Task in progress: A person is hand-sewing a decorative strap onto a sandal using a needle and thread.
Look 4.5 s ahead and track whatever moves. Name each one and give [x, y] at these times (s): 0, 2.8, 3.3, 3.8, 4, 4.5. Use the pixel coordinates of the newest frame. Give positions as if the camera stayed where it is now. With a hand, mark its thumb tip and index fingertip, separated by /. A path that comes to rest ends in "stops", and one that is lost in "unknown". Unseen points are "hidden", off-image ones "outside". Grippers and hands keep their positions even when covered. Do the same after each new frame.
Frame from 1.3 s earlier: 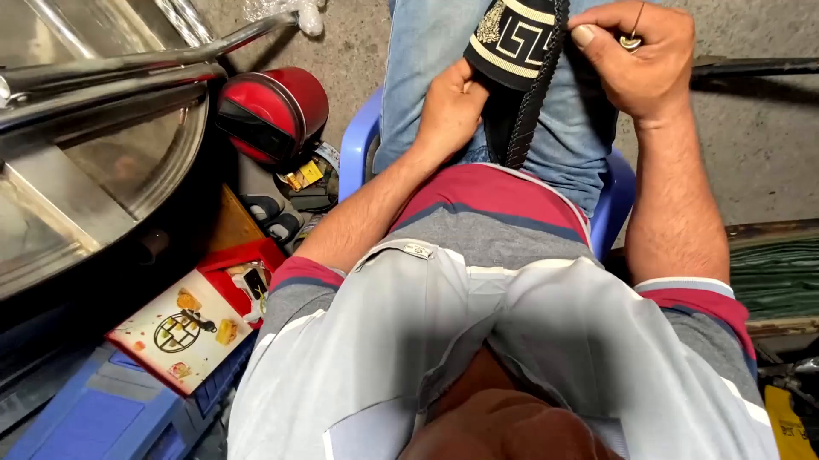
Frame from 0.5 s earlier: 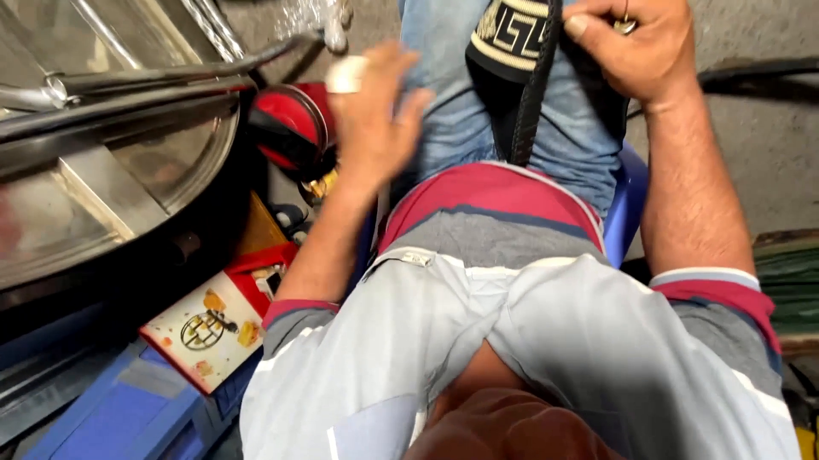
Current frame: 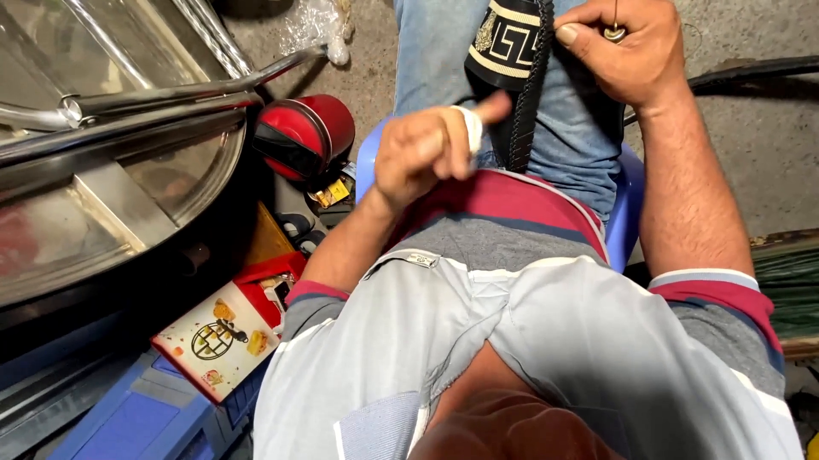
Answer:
black slide sandal with patterned strap: [516, 64] [653, 247] [489, 43] [510, 47] stops
brass-handled stitching awl: [614, 32] hidden [565, 82] [565, 91] [564, 94] [562, 103]
left hand: [439, 140]/[437, 176] [619, 183]/[486, 171] [366, 121]/[347, 94] [289, 133]/[271, 151] [288, 126]/[270, 148] [288, 129]/[263, 154]

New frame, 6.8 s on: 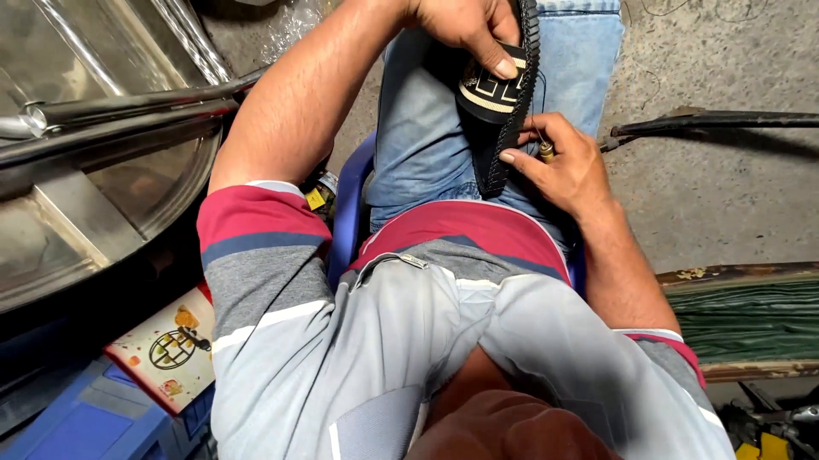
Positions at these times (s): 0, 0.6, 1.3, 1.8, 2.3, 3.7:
black slide sandal with patterned strap: [502, 96] [501, 88] [502, 86] [505, 78] [495, 83] hidden
brass-handled stitching awl: [545, 149] [546, 145] [537, 142] [533, 122] [532, 141] [623, 108]
left hand: [510, 73]/[499, 73] [499, 63]/[509, 34] [503, 49]/[516, 42] [496, 50]/[505, 22] [486, 44]/[500, 32] unknown
right hand: [507, 154]/[521, 126] [509, 150]/[520, 123] [511, 140]/[520, 123] [491, 123]/[535, 92] [507, 132]/[523, 107] [628, 125]/[623, 76]

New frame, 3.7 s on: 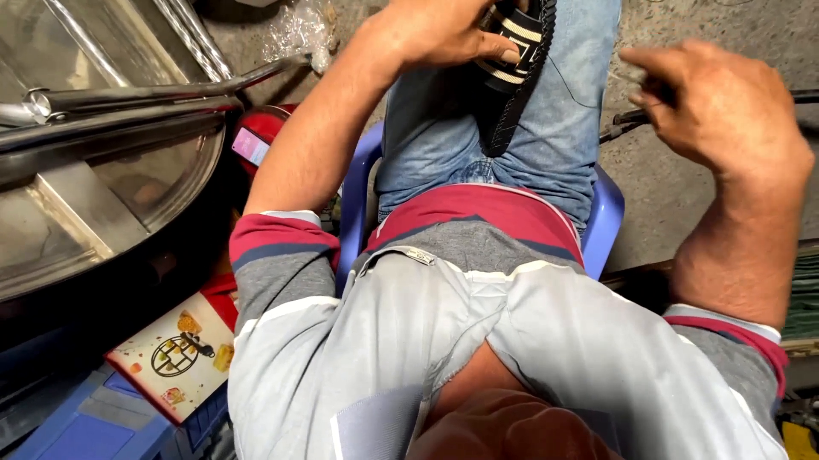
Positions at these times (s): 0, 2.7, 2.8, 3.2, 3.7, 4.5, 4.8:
black slide sandal with patterned strap: hidden [530, 75] [526, 74] [532, 51] [538, 47] [535, 54] [535, 53]
brass-handled stitching awl: [639, 77] hidden hidden [565, 67] [565, 67] [566, 73] [568, 61]
right hand: [645, 94]/[638, 44] [561, 47]/[571, 38] [556, 44]/[564, 36] [557, 57]/[562, 40] [555, 63]/[565, 34] [553, 60]/[564, 34] [552, 49]/[563, 32]

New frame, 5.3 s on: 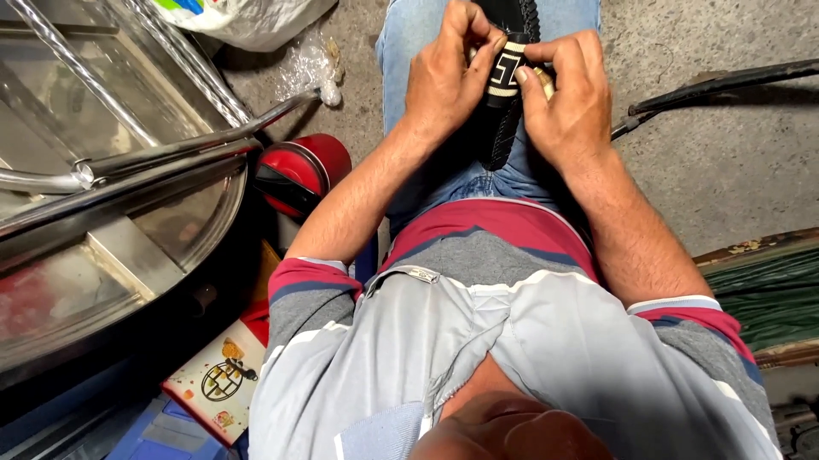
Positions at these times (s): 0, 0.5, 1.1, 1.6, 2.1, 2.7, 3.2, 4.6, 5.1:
black slide sandal with patterned strap: [509, 74] [509, 76] [499, 85] [505, 93] [504, 92] [506, 92] [493, 85] [493, 74] [499, 79]
brass-handled stitching awl: [544, 82] [545, 81] [554, 86] [562, 90] [570, 70] [564, 78] hidden [574, 74] [588, 84]
black sewing thread: hidden hidden [541, 115] [537, 80] [529, 57] [535, 77] [557, 49] [531, 65] [538, 83]
left hand: [497, 41]/[480, 33] [485, 66]/[492, 54] [468, 54]/[477, 44] [504, 73]/[519, 53] [518, 65]/[515, 64] [495, 90]/[513, 71] [477, 78]/[484, 58] unknown
right hand: [526, 70]/[536, 53] [527, 72]/[536, 54] [557, 119]/[536, 77] [584, 100]/[545, 52] [530, 67]/[540, 47] [539, 80]/[548, 72] outside [540, 72]/[540, 73] [548, 84]/[550, 82]

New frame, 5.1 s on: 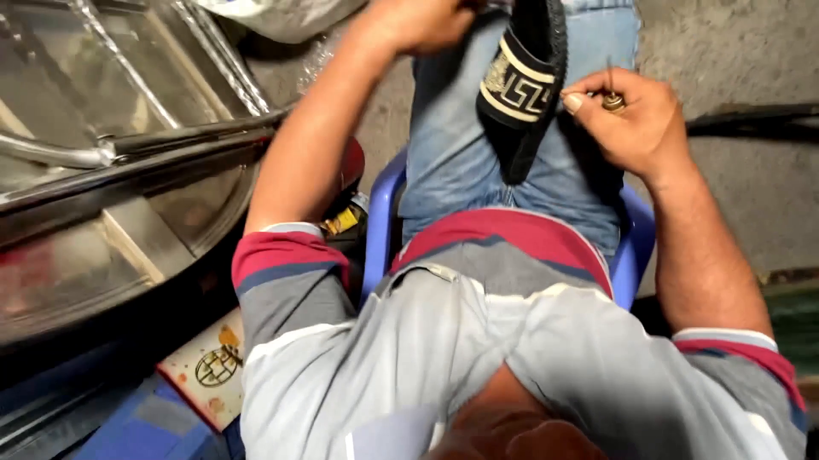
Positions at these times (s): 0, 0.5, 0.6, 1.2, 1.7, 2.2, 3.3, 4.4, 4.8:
black slide sandal with patterned strap: [525, 87] [529, 81] [528, 78] [540, 80] [552, 79] [546, 82] [547, 148] [530, 62] [532, 75]
brass-handled stitching awl: [613, 100] [719, 60] [715, 60] [588, 72] [583, 68] [578, 65] [589, 183] hidden hidden
black sewing thread: [563, 95] [597, 73] [594, 65] hidden hidden hidden [453, 137] hidden hidden
right hand: [573, 96]/[575, 95] [725, 57]/[721, 18] [681, 69]/[690, 21] [608, 79]/[581, 64] [595, 86]/[586, 71] [598, 67]/[578, 59] [597, 182]/[604, 175] [565, 100]/[561, 76] [560, 102]/[561, 82]

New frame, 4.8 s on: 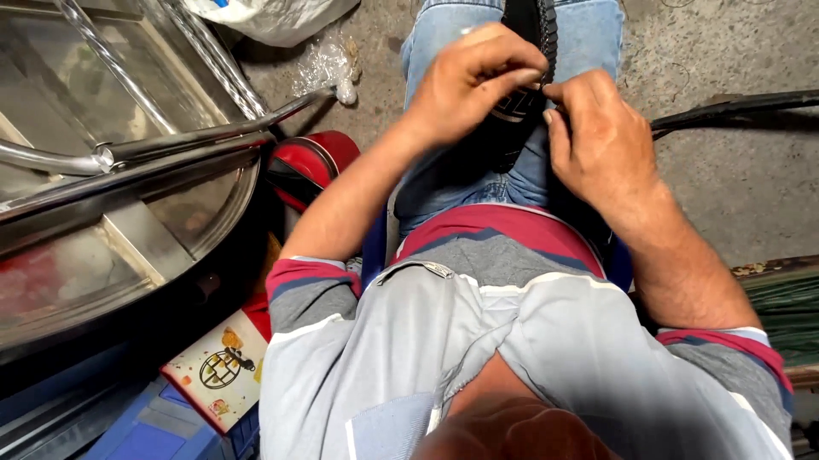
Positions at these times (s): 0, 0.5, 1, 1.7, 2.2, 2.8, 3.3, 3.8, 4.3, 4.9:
black slide sandal with patterned strap: [525, 89] [536, 83] [535, 84] [538, 90] [525, 100] [523, 67] [513, 24] [530, 79] stops
brass-handled stitching awl: hidden [563, 97] [571, 102] hidden hidden hidden [601, 111] [588, 98] [586, 89] [598, 95]
black sewing thread: hidden hidden hidden hidden [580, 92] hidden hidden [550, 82] [560, 71] [559, 77]
left hand: [529, 69]/[539, 60] [523, 78]/[521, 62] [528, 59]/[510, 39] [512, 85]/[517, 73] [515, 75]/[522, 73] [532, 95]/[553, 74] [541, 71]/[538, 65] [541, 83]/[543, 78] [522, 105]/[544, 84] [518, 104]/[541, 84]
right hand: [553, 114]/[554, 95] [555, 99]/[562, 79] [554, 91]/[564, 74] [560, 97]/[563, 81] [631, 143]/[600, 98] [600, 111]/[562, 63] [567, 126]/[569, 58] [558, 90]/[560, 101] [563, 96]/[566, 97] [563, 89]/[569, 91]

